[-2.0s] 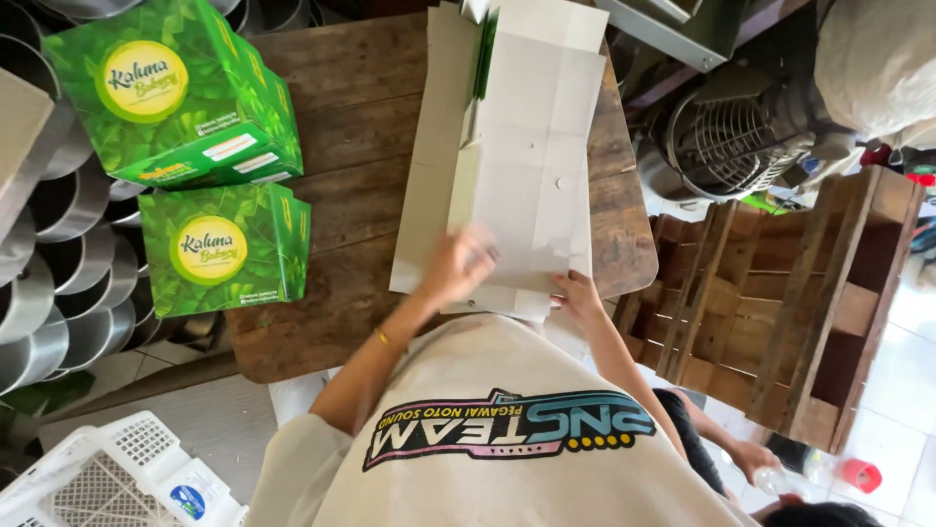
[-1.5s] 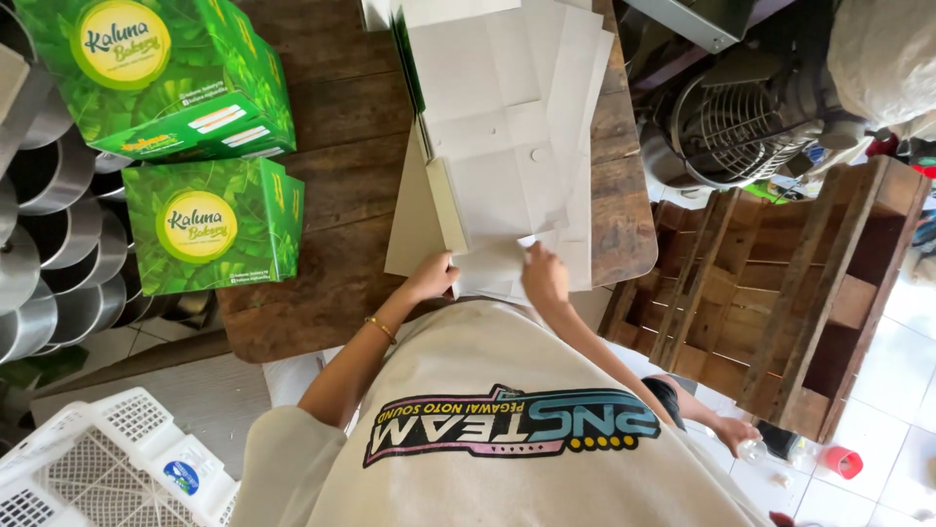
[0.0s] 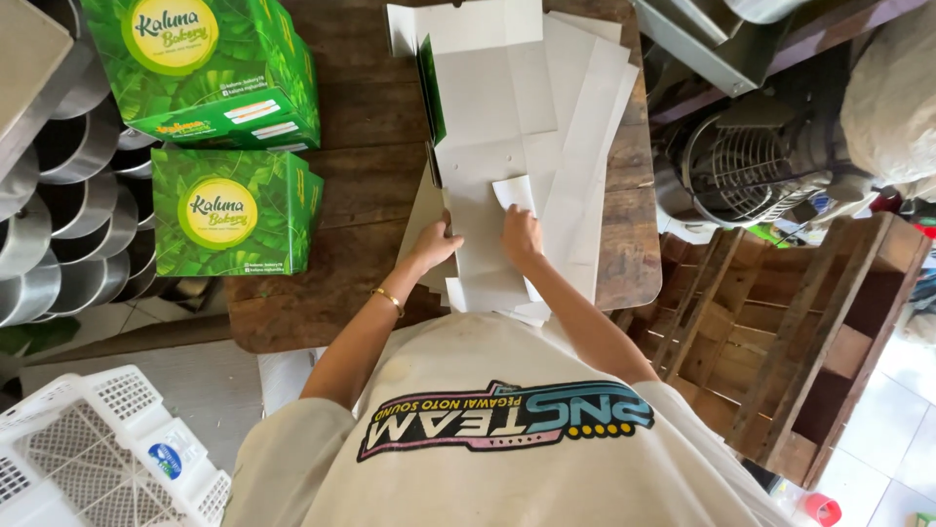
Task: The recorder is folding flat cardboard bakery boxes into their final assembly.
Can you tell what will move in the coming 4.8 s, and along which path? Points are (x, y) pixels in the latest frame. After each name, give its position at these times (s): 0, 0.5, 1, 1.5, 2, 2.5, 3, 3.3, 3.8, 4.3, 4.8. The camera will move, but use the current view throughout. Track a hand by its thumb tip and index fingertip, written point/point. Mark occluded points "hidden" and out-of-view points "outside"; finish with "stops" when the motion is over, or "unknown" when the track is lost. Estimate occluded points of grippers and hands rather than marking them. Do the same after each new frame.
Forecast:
green and white cardboard bakery box: (490, 154) (495, 162) (495, 164) (497, 159) (498, 163) (507, 236) (496, 254) (485, 253) (484, 247) (480, 262) (485, 274)
left hand: (459, 241)/(449, 214) (463, 242)/(455, 232) (468, 242)/(456, 243) (465, 244)/(461, 225) (466, 237)/(461, 245) (533, 306)/(541, 305) (466, 258)/(474, 213) (463, 257)/(472, 211) (463, 254)/(457, 203) (459, 255)/(446, 226) (437, 256)/(435, 203)
right hand: (507, 228)/(515, 217) (519, 229)/(533, 193) (536, 239)/(538, 216) (539, 248)/(537, 195) (535, 224)/(539, 186) (589, 260)/(579, 248) (524, 219)/(530, 198) (510, 266)/(514, 249) (483, 188)/(498, 158) (470, 235)/(463, 206) (463, 252)/(457, 223)

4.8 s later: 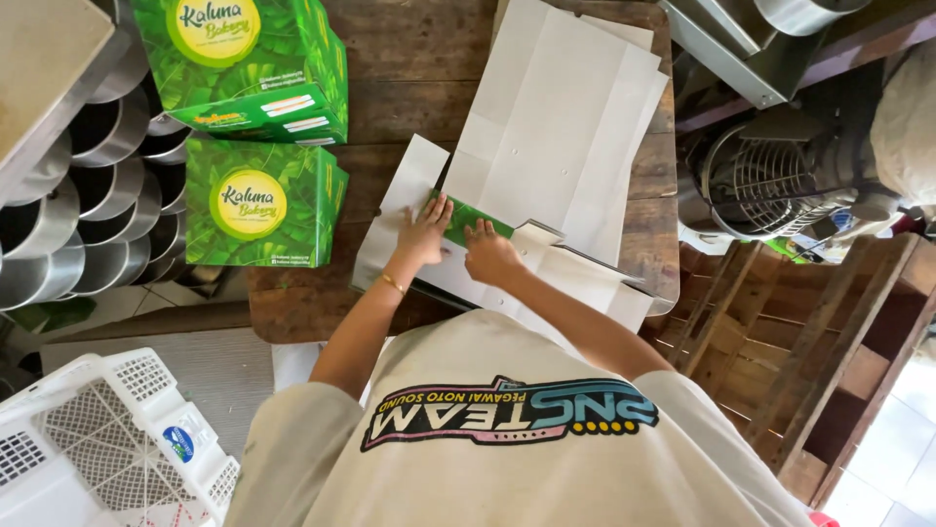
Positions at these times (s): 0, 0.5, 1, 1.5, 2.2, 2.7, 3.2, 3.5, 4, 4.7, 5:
green and white cardboard bakery box: (497, 275) (507, 263) (510, 262) (542, 282) (524, 224) (531, 210) (529, 165) (531, 163) (532, 176) (520, 185) (525, 176)
left hand: (449, 254)/(449, 201) (478, 255)/(464, 195) (479, 249)/(469, 202) (516, 274)/(519, 228) (396, 251)/(378, 241) (474, 277)/(473, 288) (490, 252)/(474, 234) (493, 249)/(486, 240) (501, 286)/(454, 224) (469, 217)/(452, 198) (437, 206)/(448, 202)
right hand: (476, 252)/(471, 222) (497, 176)/(502, 147) (438, 172)/(444, 149) (483, 220)/(477, 203) (532, 88)/(538, 64) (519, 304)/(518, 285) (508, 331)/(499, 262) (515, 312)/(506, 278) (512, 275)/(529, 262) (509, 281)/(503, 267) (539, 268)/(527, 260)

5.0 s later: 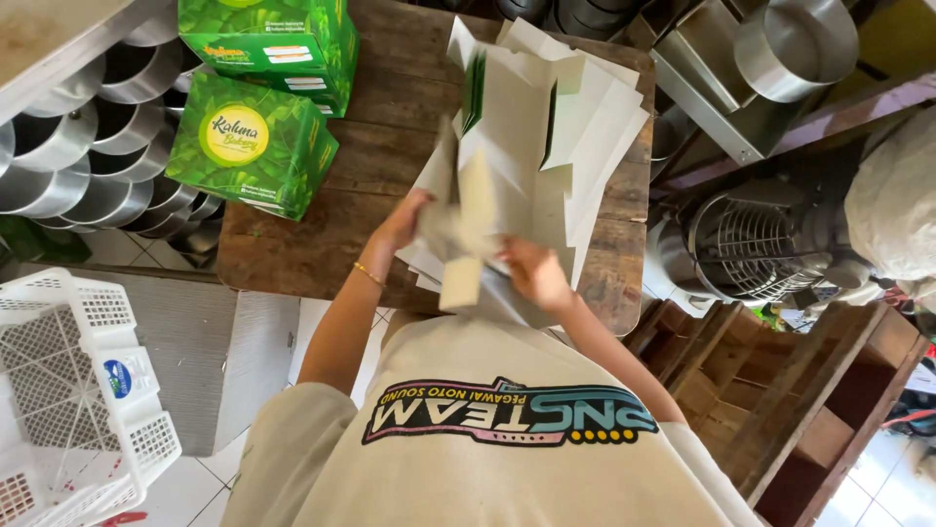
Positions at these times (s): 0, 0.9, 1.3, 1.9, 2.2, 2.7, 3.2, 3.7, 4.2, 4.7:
green and white cardboard bakery box: (512, 173) (524, 189) (529, 171) (738, 87) (779, 81) (539, 153) (497, 134) (485, 157) (477, 168) (477, 170)
creased white cardboard box blank: hidden (453, 244) (486, 242) (489, 166) (479, 181) (392, 121) stops
left hand: (428, 195)/(440, 195) (447, 177)/(448, 155) (441, 158)/(443, 158) (415, 155)/(428, 142) (429, 174)/(416, 154) (500, 238)/(508, 244) (461, 243)/(463, 235) (465, 270)/(464, 271) (469, 271)/(463, 281) (466, 260)/(473, 269)
right hand: (513, 256)/(503, 246) (493, 294)/(496, 288) (607, 267)/(600, 269) outside (864, 154)/(869, 116) (500, 306)/(507, 298) (509, 281)/(515, 278) (494, 267)/(506, 272) (484, 278)/(493, 276) (484, 272)/(484, 269)

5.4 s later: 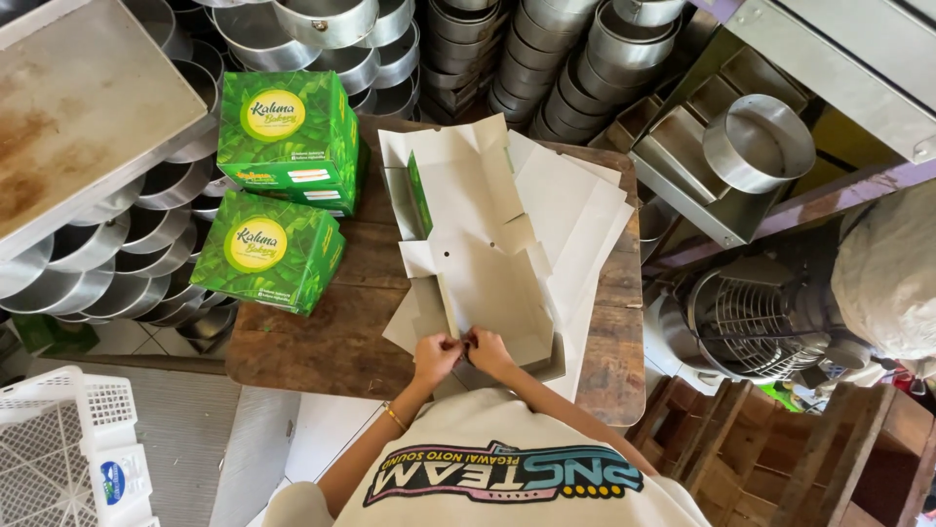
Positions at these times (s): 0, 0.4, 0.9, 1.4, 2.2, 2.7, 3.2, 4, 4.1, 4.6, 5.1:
green and white cardboard bakery box: (471, 246) (464, 245) (458, 254) (454, 265) (452, 264) (450, 261) (451, 261) (450, 258) (453, 256) (462, 257) (455, 266)
left hand: (460, 343)/(458, 347) (443, 324)/(436, 332) (415, 333)/(400, 321) (499, 355)/(492, 349) (492, 336)/(490, 350) (494, 339)/(483, 350) (504, 350)/(491, 346) (489, 267)/(478, 274) (490, 236)/(476, 241) (486, 282)/(488, 266) (489, 304)/(497, 286)
right hand: (467, 340)/(468, 336) (535, 306)/(548, 280) (520, 307)/(503, 308) (500, 327)/(510, 318) (500, 338)/(499, 348) (511, 332)/(502, 345) (498, 346)/(497, 350) (488, 284)/(514, 252) (480, 294)/(505, 252) (505, 298)/(506, 302) (509, 292)/(505, 301)

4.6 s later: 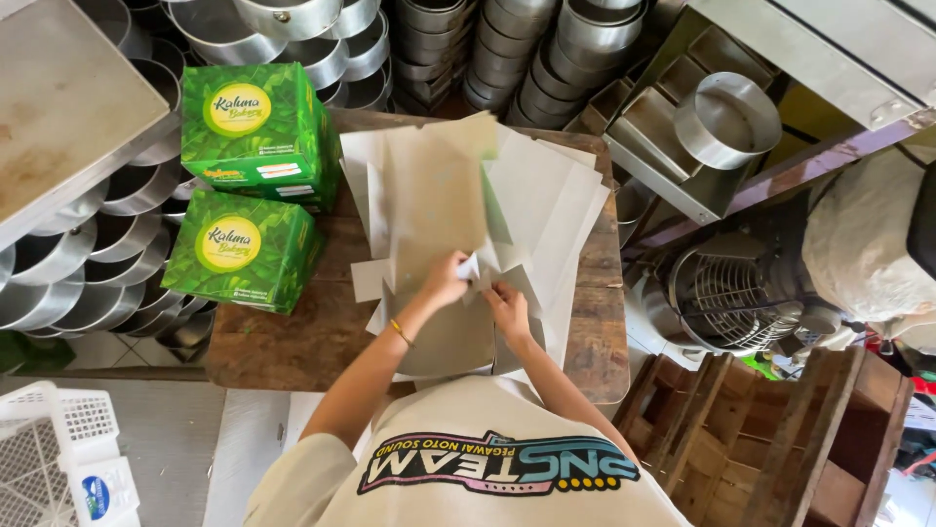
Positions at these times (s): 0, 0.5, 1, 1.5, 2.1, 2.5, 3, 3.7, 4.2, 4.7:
green and white cardboard bakery box: (439, 252) (432, 261) (432, 263) (427, 261) (432, 268) (426, 273) (461, 256) (505, 286) (512, 255) (488, 296)
left hand: (465, 275)/(466, 259) (469, 297)/(475, 278) (469, 298)/(471, 270) (470, 307)/(470, 275) (470, 301)/(475, 301) (452, 286)/(470, 304) (391, 271)/(331, 234) (458, 305)/(451, 265) (456, 325)/(455, 279) (428, 278)/(419, 274)
right hand: (485, 289)/(486, 293) (489, 284)/(485, 292) (482, 285)/(478, 293) (480, 287)/(478, 295) (479, 293)/(475, 295) (469, 306)/(468, 299) (487, 299)/(487, 292) (458, 307)/(449, 279) (489, 246)/(481, 249) (432, 295)/(437, 275)

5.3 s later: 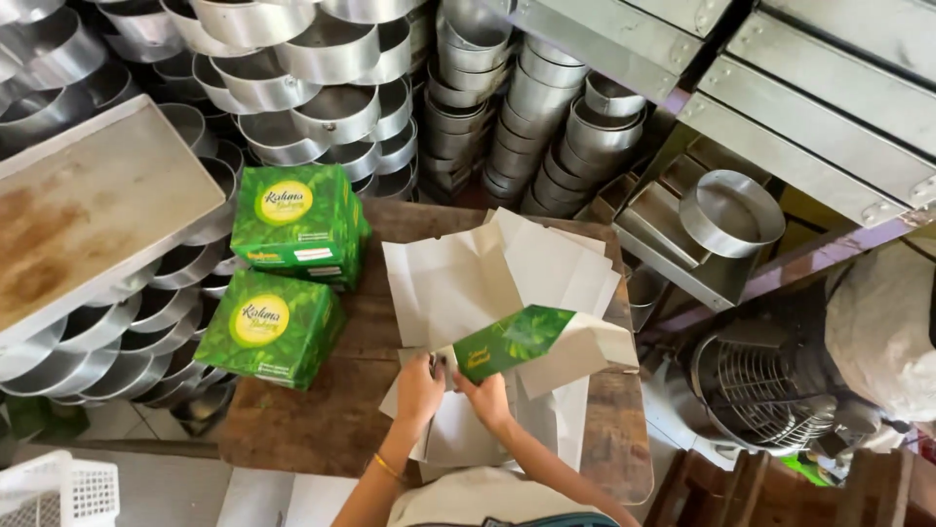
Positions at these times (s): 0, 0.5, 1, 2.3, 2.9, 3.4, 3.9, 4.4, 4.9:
green and white cardboard bakery box: (512, 373) (508, 369) (499, 387) (493, 405) (488, 376) (489, 373) (486, 386) (480, 383) (487, 379)
left hand: (440, 364)/(432, 365) (445, 365)/(435, 374) (438, 351)/(435, 362) (478, 401)/(468, 349) (485, 383)/(478, 347) (455, 370)/(452, 360) (465, 376)/(463, 363) (469, 371)/(465, 360) (446, 364)/(446, 362)
right hand: (456, 373)/(460, 368) (459, 369)/(464, 366) (447, 393)/(448, 361) (456, 369)/(456, 348) (491, 369)/(500, 350) (479, 378)/(484, 370) (475, 386)/(476, 376) (477, 386)/(479, 377) (459, 381)/(464, 379)

